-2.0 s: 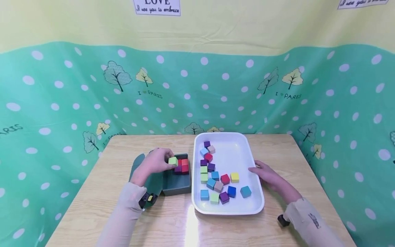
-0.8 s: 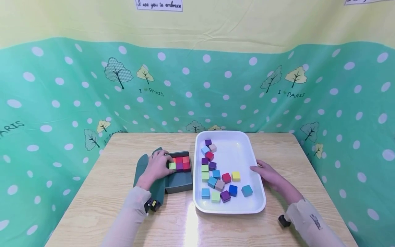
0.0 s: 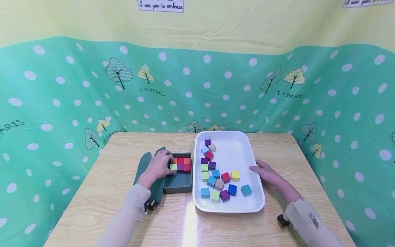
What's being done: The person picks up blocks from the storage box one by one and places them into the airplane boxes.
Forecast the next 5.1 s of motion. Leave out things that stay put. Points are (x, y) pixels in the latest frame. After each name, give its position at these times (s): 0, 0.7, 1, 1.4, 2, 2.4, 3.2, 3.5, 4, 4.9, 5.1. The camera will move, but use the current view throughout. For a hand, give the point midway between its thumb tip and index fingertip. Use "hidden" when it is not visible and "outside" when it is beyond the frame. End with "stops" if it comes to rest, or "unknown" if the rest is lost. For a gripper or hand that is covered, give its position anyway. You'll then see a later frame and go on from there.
yellow block: (235, 176) (235, 176) (235, 176) (237, 175) (207, 162) (183, 165) (186, 174) (187, 174) stops
left hand: (172, 169) (216, 166) (235, 172) (236, 178) (209, 165) (184, 167) (186, 175) (186, 175) (186, 175) (190, 169) (209, 165)

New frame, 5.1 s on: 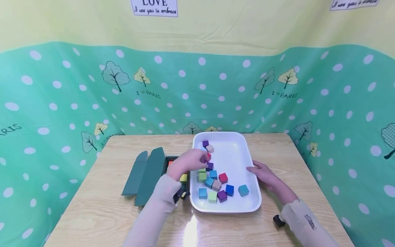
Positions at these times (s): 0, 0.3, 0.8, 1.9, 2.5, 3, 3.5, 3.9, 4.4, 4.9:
red block: (223, 178) (222, 179) (228, 170) (171, 169) (175, 175) stops
left hand: (206, 166) (223, 176) (224, 175) (172, 173) (174, 177) (175, 179) (175, 179) (178, 177) (202, 156) (208, 155)

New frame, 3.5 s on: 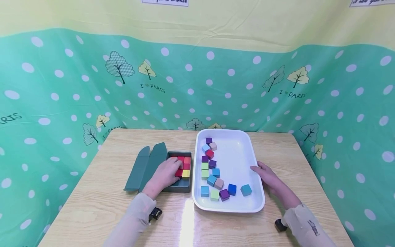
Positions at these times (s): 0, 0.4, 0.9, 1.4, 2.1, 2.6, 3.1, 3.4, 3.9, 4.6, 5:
red block: (210, 154) (210, 154) (210, 154) (214, 151) (219, 148) (200, 145) (174, 160) (171, 164) (171, 170) stops
left hand: (178, 175) (180, 173) (206, 153) (212, 153) (216, 152) (199, 148) (173, 162) (169, 168) (169, 173) stops

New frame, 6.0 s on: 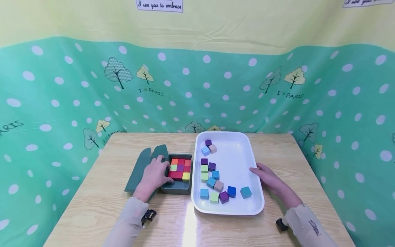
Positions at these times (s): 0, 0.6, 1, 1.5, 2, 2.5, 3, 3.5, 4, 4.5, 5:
beige block: (212, 149) (212, 149) (215, 148) (219, 146) (223, 144) (203, 143) (183, 160) (182, 174) (184, 179) (185, 180) (186, 181)
left hand: (170, 176) (206, 152) (213, 152) (215, 151) (220, 145) (205, 144) (185, 162) (183, 177) (184, 182) stops

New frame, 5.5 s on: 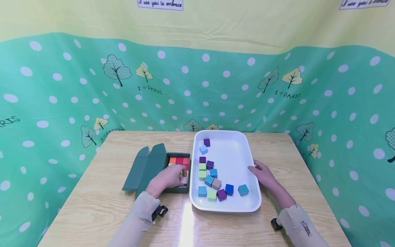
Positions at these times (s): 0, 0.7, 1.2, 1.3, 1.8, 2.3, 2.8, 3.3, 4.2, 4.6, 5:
dark purple block: (207, 143) (207, 143) (207, 143) (207, 143) (207, 143) hidden hidden hidden (189, 143) (182, 152) (177, 159)
left hand: (182, 181) (179, 183) (179, 184) (179, 185) (189, 165) (205, 143) (207, 142) (210, 143) (191, 145) (183, 153) (179, 161)

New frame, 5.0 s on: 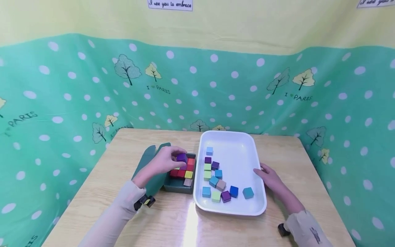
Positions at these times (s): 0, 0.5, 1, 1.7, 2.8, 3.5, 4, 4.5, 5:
dark purple block: (182, 158) (180, 171) (180, 177) (181, 179) (180, 181) hidden hidden hidden hidden
dark purple block: (215, 165) (215, 165) (215, 165) (215, 165) (215, 165) (215, 165) (217, 166) (220, 166) (223, 161)
left hand: (184, 160) (181, 174) (180, 180) (181, 182) (185, 174) (221, 162) (216, 167) (218, 168) (223, 165)

